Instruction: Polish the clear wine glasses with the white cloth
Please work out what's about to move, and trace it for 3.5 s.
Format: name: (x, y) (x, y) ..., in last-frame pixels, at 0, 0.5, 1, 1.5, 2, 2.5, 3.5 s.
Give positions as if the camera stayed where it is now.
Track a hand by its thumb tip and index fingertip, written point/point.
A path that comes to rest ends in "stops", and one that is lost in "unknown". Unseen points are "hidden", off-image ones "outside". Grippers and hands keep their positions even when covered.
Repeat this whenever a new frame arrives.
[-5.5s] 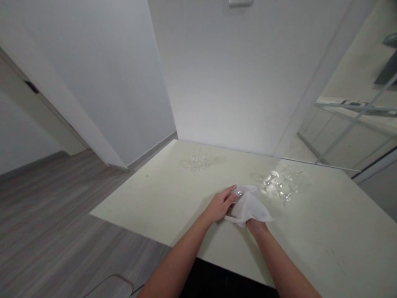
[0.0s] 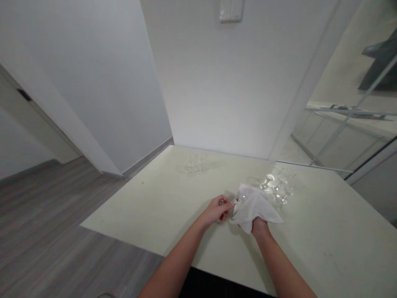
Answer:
left hand: (235, 204)/(229, 205) (236, 205)/(230, 205) (235, 204)/(229, 203) (233, 207)/(233, 199) (233, 206)/(232, 199) (226, 193)/(228, 202) (236, 205)/(230, 193)
right hand: (250, 200)/(243, 199) (244, 202)/(244, 202) (249, 198)/(242, 194) (257, 195)/(246, 194) (255, 196)/(245, 196) (249, 200)/(249, 197) (255, 195)/(248, 194)

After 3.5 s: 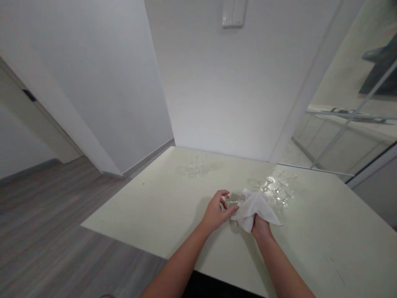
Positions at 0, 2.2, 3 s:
left hand: (236, 207)/(230, 195) (237, 207)/(232, 208) (240, 213)/(234, 201)

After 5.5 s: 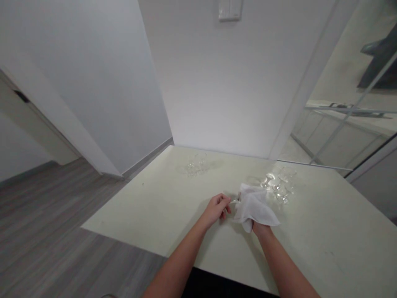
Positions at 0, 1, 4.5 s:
left hand: (231, 197)/(230, 203) (233, 202)/(228, 203) (237, 205)/(232, 200)

